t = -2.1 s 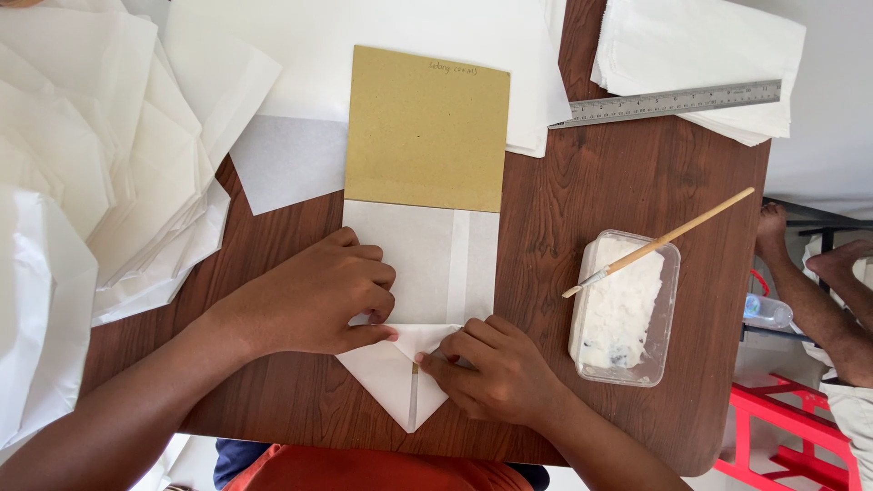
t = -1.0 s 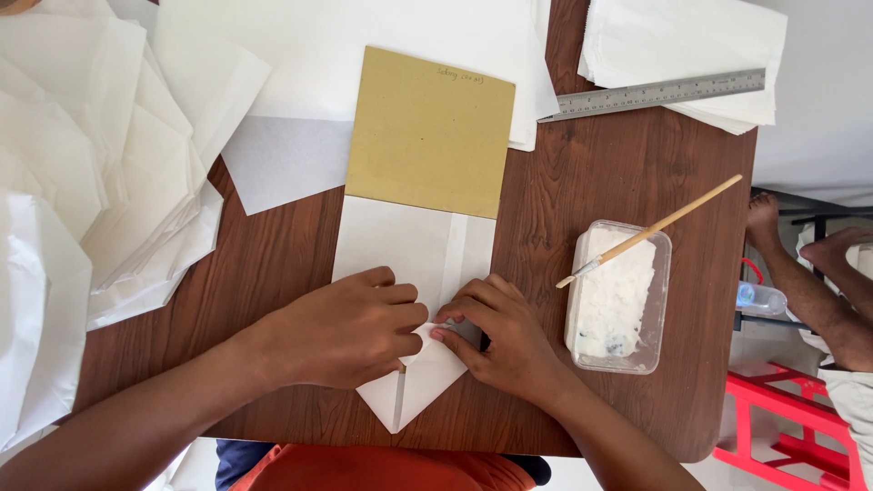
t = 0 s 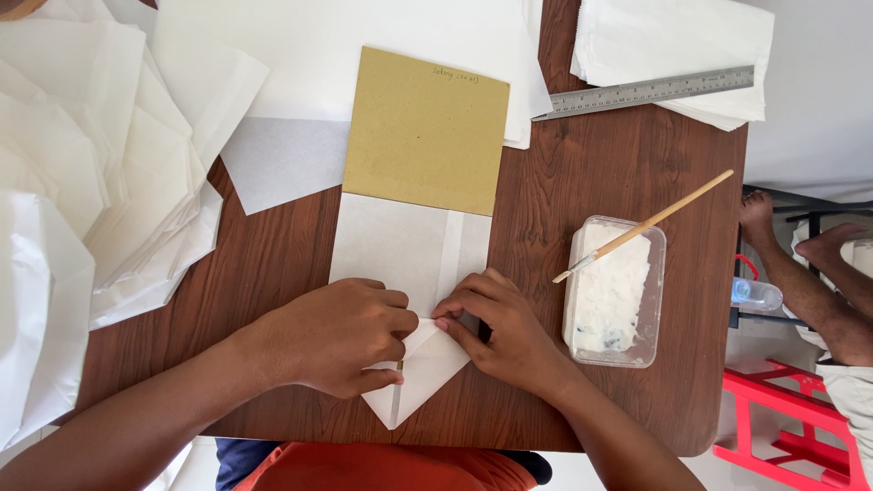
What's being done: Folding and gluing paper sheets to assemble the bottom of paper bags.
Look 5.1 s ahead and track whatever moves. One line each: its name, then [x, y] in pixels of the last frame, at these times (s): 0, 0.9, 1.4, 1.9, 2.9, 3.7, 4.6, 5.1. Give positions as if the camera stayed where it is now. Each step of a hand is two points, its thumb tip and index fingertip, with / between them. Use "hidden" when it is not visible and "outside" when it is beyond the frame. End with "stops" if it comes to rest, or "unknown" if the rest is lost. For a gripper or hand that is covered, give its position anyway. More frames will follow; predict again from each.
white paper bag with yellow cardboard insert: [415, 236] [414, 230] [415, 230] [414, 232] [416, 231] [417, 232] [419, 240] [419, 265]
left hand: [398, 375]/[383, 362] [409, 329]/[394, 328] [386, 349]/[403, 325] [382, 348]/[392, 325] [379, 353]/[381, 333] [386, 337]/[387, 317] [360, 310]/[361, 278] [358, 314]/[358, 279]
right hand: [438, 319]/[432, 316] [451, 314]/[452, 314] [451, 317]/[452, 323] [449, 336]/[442, 330] [410, 397]/[397, 344] [420, 391]/[421, 336] [416, 427]/[389, 351] [454, 487]/[409, 436]

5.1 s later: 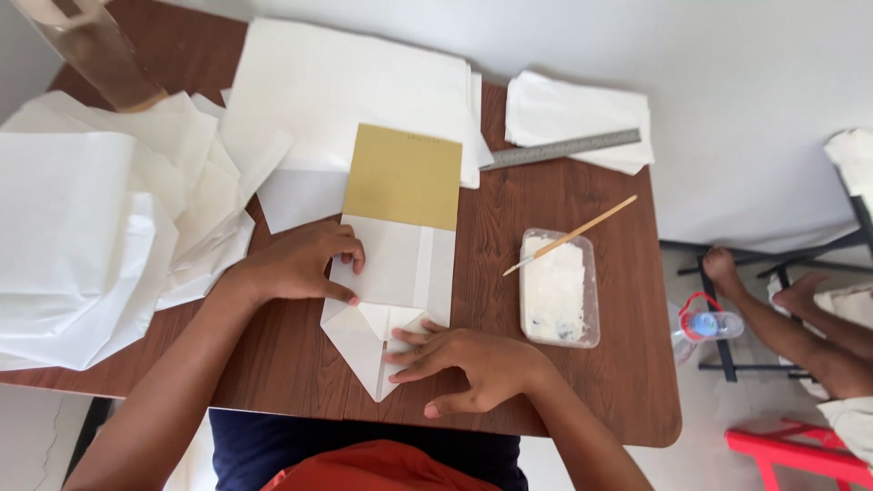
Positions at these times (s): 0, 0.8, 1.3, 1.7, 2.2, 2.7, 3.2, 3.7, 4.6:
white paper bag with yellow cardboard insert: [397, 254] [386, 291] [373, 241] [372, 225] [383, 214] [379, 212] [378, 211] [382, 214] [374, 218]
wooden-handled glue brush: [570, 236] [570, 236] [570, 236] [570, 236] [573, 244] [688, 262] [680, 269] [680, 247] [477, 352]
left hand: [352, 305]/[353, 277] [366, 334]/[293, 278] [344, 300]/[333, 254] [350, 326]/[358, 290] [381, 324]/[386, 288] [347, 327]/[381, 291] [349, 324]/[380, 288] [348, 329]/[378, 287] [367, 316]/[387, 288]
right hand: [426, 418]/[390, 384] [431, 378]/[452, 335] [540, 350]/[529, 335] [626, 235]/[607, 261] [594, 219]/[605, 243] [696, 266]/[685, 270] [683, 272]/[668, 276] [706, 241]/[695, 250] [493, 361]/[483, 354]

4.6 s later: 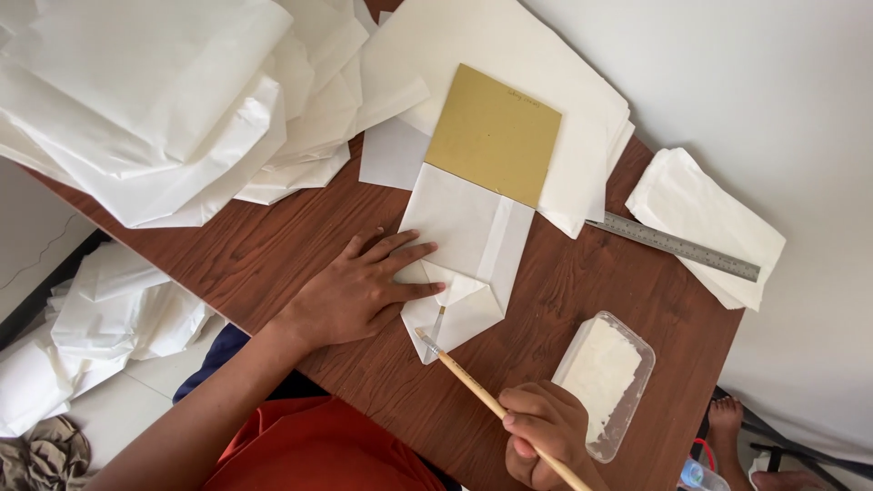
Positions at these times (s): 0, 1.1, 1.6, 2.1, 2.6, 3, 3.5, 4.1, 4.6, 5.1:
white paper bag with yellow cardboard insert: [468, 215] [470, 214] [478, 214] stops
wooden-handled glue brush: [516, 424] [534, 413] [665, 422] [789, 435] [794, 449] [803, 462] [635, 474] [560, 445] [552, 443] [565, 451]
left hand: [409, 306]/[442, 289] [411, 302]/[443, 289] [414, 300]/[446, 288] [425, 308]/[449, 290] [418, 306]/[442, 287] [419, 306]/[444, 288] [432, 307]/[455, 290] [428, 309]/[451, 290] [428, 307]/[451, 290] [414, 297]/[451, 289]
right hand: [525, 441]/[515, 423] [556, 436]/[536, 417] [712, 475]/[688, 443] [768, 428]/[736, 406] [770, 435]/[731, 413] [791, 452]/[741, 438] [624, 472]/[581, 458] [550, 469]/[544, 441] [546, 456]/[534, 433] [555, 457]/[533, 436]

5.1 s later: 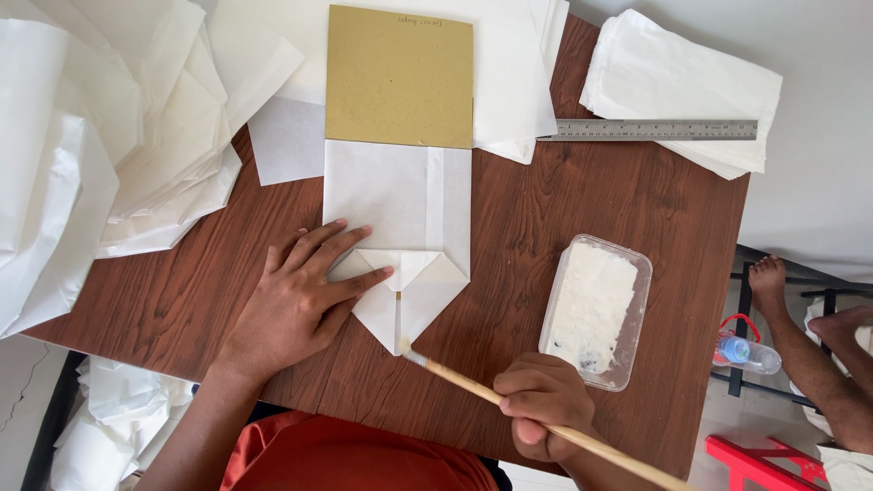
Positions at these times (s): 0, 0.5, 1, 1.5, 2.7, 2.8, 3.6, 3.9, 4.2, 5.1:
white paper bag with yellow cardboard insert: [398, 181] [398, 181] [397, 181] [399, 182] [397, 182] [397, 181] [398, 185] [392, 184] [392, 194] [381, 198]
wooden-handled glue brush: [540, 419] [541, 415] [554, 419] [534, 414] [592, 349] [637, 324] [618, 298] stops
left hand: [355, 294]/[390, 273] [358, 293]/[389, 274] [358, 292]/[391, 271] [358, 292]/[391, 271] [355, 291]/[390, 272] [358, 291]/[389, 272] [355, 291]/[385, 275] [330, 290]/[380, 272] [328, 292]/[383, 278] [344, 299]/[370, 289]
right hand: [529, 429]/[510, 406] [521, 419]/[501, 400] [541, 424]/[515, 403] [539, 452]/[528, 415] [589, 344]/[560, 345] [657, 306]/[618, 321] [648, 257]/[661, 335] [711, 261]/[710, 317] [408, 388]/[423, 391] [396, 368]/[402, 360]

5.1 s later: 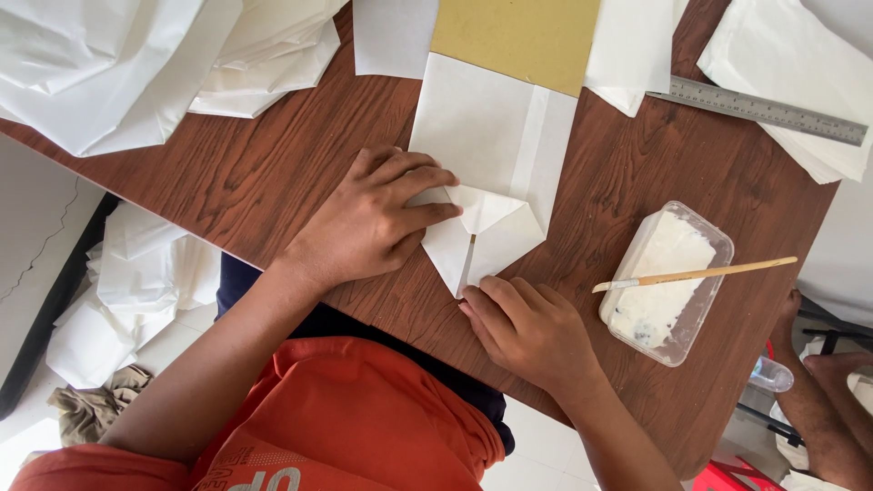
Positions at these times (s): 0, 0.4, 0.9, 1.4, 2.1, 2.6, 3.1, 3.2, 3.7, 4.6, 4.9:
white paper bag with yellow cardboard insert: [494, 116] [497, 114] [498, 115] [497, 113] [509, 107] [501, 105] stops
left hand: [425, 218]/[456, 213] [424, 218]/[445, 217] [421, 233]/[450, 227] [423, 228]/[455, 218] [435, 243]/[431, 257] [436, 251]/[427, 253] [442, 248]/[437, 245] [441, 244]/[435, 244] [438, 235]/[437, 233] [451, 226]/[434, 231] [455, 222]/[448, 207]
right hand: [467, 299]/[474, 292] [470, 300]/[473, 294] [453, 308]/[464, 291] [462, 295]/[467, 292] [489, 286]/[504, 258] [491, 271]/[490, 271] [496, 259]/[493, 256] [493, 255]/[498, 247] [496, 249]/[499, 256] [496, 245]/[505, 253] [485, 227]/[512, 223]

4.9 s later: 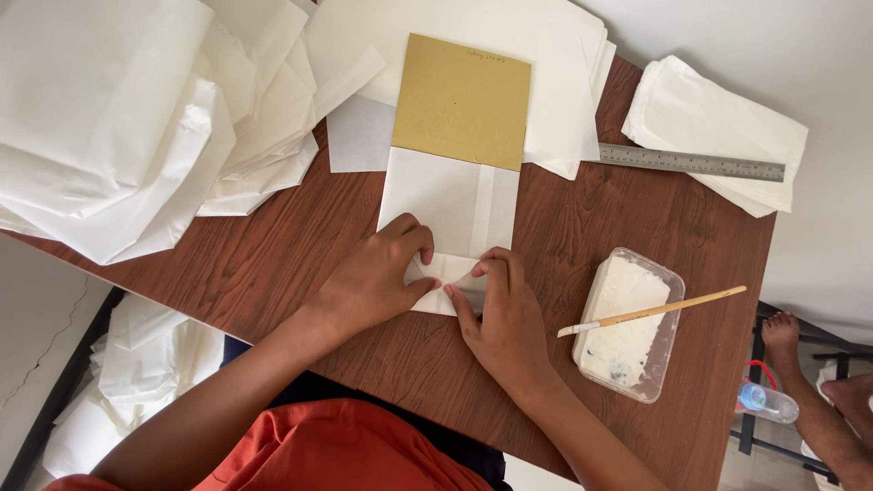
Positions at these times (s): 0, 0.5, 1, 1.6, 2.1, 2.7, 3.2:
white paper bag with yellow cardboard insert: [453, 179] [453, 180] [453, 177] [453, 176] [448, 176] [456, 182] [515, 213]
left hand: [427, 283]/[419, 270] [427, 278]/[427, 250] [416, 307]/[431, 251] [416, 326]/[422, 302] [409, 344]/[420, 304] [393, 347]/[405, 316] [317, 393]/[331, 315]
right hand: [454, 284]/[476, 278] [466, 307]/[478, 261] [437, 295]/[466, 254] [436, 329]/[462, 310] [468, 325]/[485, 320] [476, 312]/[512, 302] [515, 413]/[599, 397]

